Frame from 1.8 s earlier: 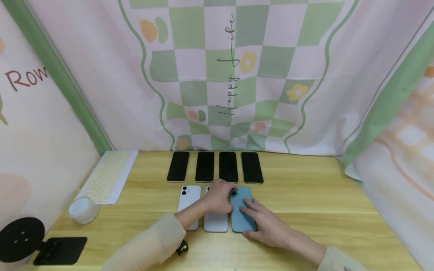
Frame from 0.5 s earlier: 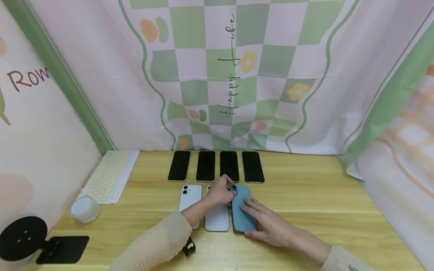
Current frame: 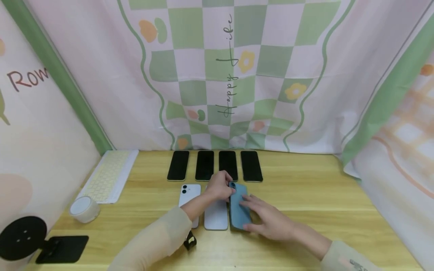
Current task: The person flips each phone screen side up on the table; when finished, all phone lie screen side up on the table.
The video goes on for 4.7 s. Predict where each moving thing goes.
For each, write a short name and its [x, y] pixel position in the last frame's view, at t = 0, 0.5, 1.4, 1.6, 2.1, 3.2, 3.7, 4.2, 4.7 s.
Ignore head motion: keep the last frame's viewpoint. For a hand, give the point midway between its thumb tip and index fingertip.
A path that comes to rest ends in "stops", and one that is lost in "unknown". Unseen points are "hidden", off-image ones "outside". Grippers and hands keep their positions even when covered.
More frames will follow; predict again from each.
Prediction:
teal blue phone: [240, 206] [235, 207] [245, 205] [245, 204] [248, 205] stops
left hand: [243, 187] [240, 183] [258, 180] [259, 180] [257, 181] [257, 208] [257, 208] [238, 197] [226, 199]
right hand: [249, 213] [255, 201] [259, 201] [259, 203] [265, 205] [267, 204] [265, 203] [240, 202] [227, 216]

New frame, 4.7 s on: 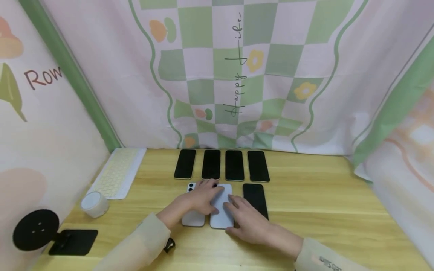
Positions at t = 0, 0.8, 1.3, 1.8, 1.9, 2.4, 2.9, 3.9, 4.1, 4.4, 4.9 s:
left hand: [232, 198] [231, 199] [229, 190] [225, 186] [225, 186] [226, 187] [223, 185] [237, 181] [242, 182] [244, 182] [240, 185]
right hand: [233, 216] [228, 218] [228, 218] [227, 217] [227, 217] [228, 217] [229, 207] [242, 203] stops

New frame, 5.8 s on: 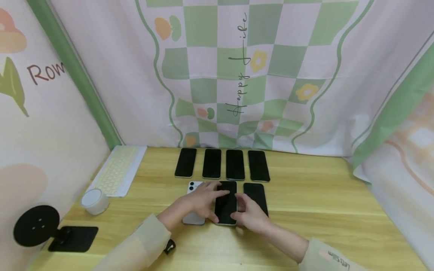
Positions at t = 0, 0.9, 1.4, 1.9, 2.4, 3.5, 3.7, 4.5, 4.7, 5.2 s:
left hand: [234, 206] [233, 207] [233, 199] [207, 190] [199, 192] [198, 187] stops
right hand: [242, 204] [239, 207] [236, 201] [217, 207] [204, 211] [202, 214] stops

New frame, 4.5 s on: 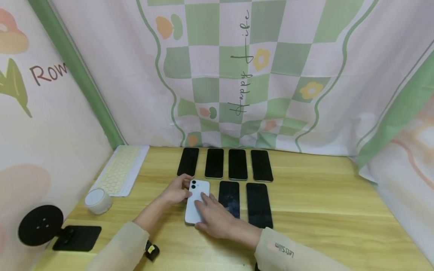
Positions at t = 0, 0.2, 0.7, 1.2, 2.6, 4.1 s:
left hand: [201, 187] [201, 187] [198, 185] [196, 182] [218, 181] [208, 201]
right hand: [203, 213] [203, 213] [202, 214] [210, 202] [216, 200] [213, 200]

